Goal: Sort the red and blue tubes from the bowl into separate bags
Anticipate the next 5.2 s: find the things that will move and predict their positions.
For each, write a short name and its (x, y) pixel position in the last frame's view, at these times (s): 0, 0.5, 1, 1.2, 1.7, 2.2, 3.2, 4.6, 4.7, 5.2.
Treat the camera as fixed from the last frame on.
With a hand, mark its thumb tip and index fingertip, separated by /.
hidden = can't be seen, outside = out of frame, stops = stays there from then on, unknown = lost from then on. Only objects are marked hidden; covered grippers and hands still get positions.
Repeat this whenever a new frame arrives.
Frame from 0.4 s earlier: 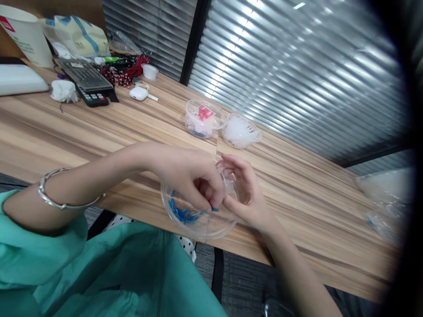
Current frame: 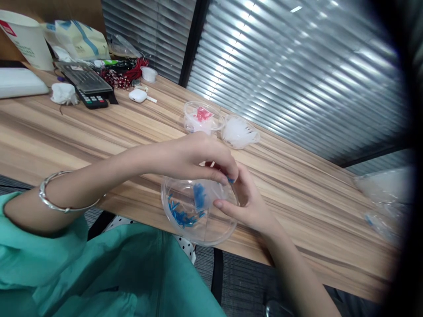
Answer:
small clear plastic bottle: (210, 194) (210, 195) (211, 195) (211, 196) (212, 197) (212, 196) (215, 197) (226, 190) stops
pinch of small blue tubes: (231, 180) (229, 180) (226, 177) (226, 178) (227, 178) (227, 178) (221, 181) hidden hidden hidden
left hand: (228, 178)/(237, 186) (222, 179)/(223, 186) (214, 178)/(212, 181) (215, 179)/(211, 181) (217, 177)/(215, 182) (216, 177)/(217, 184) (219, 180)/(229, 190) unknown
right hand: (212, 204)/(218, 162) (211, 203)/(217, 163) (211, 204)/(218, 162) (212, 204)/(217, 163) (212, 202)/(217, 163) (213, 203)/(217, 163) (212, 203)/(217, 163) (218, 196)/(224, 162) (218, 197)/(224, 162) (218, 200)/(222, 166)

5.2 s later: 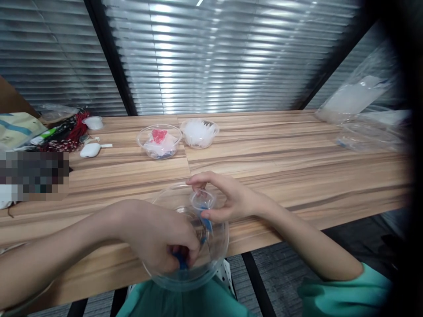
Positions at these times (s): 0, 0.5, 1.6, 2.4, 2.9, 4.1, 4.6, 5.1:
small clear plastic bottle: (204, 208) (200, 203) (192, 215) (193, 214) (194, 214) (208, 174) (211, 165) (214, 170)
large clear plastic bowl: (186, 238) (186, 238) (191, 237) (185, 228) (185, 230) (189, 192) (191, 192) (192, 193)
pinch of small blue tubes: (181, 259) (185, 230) (191, 197) hidden hidden hidden hidden hidden
left hand: (171, 262)/(188, 275) (181, 240)/(191, 248) (191, 204)/(199, 211) (199, 190)/(212, 196) (201, 189)/(217, 199) (178, 186)/(183, 192) unknown
right hand: (202, 217)/(188, 185) (204, 221)/(186, 169) (200, 221)/(184, 168) (203, 218)/(188, 165) (206, 221)/(189, 168) (210, 190)/(228, 138) (214, 171)/(227, 133) (216, 173)/(227, 138)

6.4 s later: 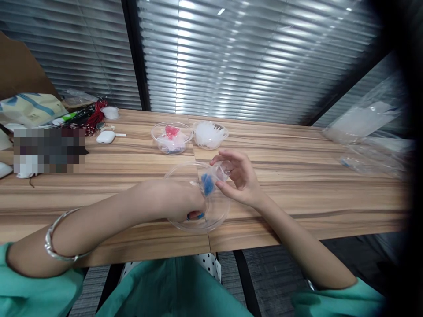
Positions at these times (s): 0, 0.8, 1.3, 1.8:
small clear plastic bottle: (214, 179) (209, 183) (206, 188) (205, 190)
left hand: (187, 214)/(186, 219) (182, 207)/(184, 212) (198, 176)/(204, 182) (210, 173)/(218, 179)
right hand: (215, 184)/(220, 154) (211, 190)/(212, 158) (207, 192)/(206, 156) (207, 193)/(205, 159)

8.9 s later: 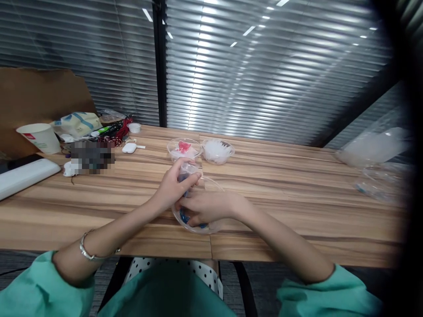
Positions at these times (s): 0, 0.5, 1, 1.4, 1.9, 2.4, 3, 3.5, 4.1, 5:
small clear plastic bottle: (187, 173) (187, 178) (183, 183) (189, 190) (188, 191) (190, 193) (175, 179) stops
left hand: (200, 175)/(195, 166) (201, 180)/(196, 171) (199, 184)/(193, 177) (204, 196)/(201, 178) (206, 195)/(203, 181) (208, 199)/(205, 186) (184, 176)/(185, 168) (186, 178)/(189, 170) stops
right hand: (188, 221)/(180, 216) (193, 220)/(188, 224) (204, 173)/(204, 171) (203, 183)/(202, 179) (201, 189)/(194, 186) (200, 195)/(198, 192) (197, 203)/(188, 206) (194, 224)/(175, 222) (197, 230)/(189, 236) (188, 217)/(178, 216)

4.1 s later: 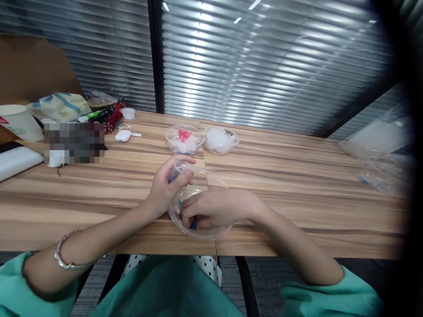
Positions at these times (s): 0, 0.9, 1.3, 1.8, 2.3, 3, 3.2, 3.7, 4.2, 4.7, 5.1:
small clear plastic bottle: (178, 173) (179, 172) (179, 171) (181, 172) (185, 174) (188, 177) (189, 178) (190, 178) (186, 176) (189, 178) (181, 172)
small blue tube: hidden hidden hidden hidden hidden hidden hidden hidden (205, 209) (200, 167) hidden
left hand: (192, 169)/(193, 162) (191, 170)/(193, 163) (192, 170)/(194, 163) (195, 171)/(196, 164) (202, 174)/(202, 167) (206, 179)/(204, 170) (207, 180)/(204, 170) (207, 181)/(205, 170) (200, 176)/(200, 168) (205, 181)/(201, 170) (194, 171)/(193, 163)
right hand: (199, 224)/(191, 231) (190, 211)/(179, 210) (196, 216)/(179, 219) (204, 218)/(188, 231) (215, 221)/(199, 237) (215, 232)/(207, 237) (219, 238)/(205, 238) (218, 241)/(211, 238) (208, 212)/(204, 208) (203, 171)/(203, 164) (208, 178)/(208, 185)

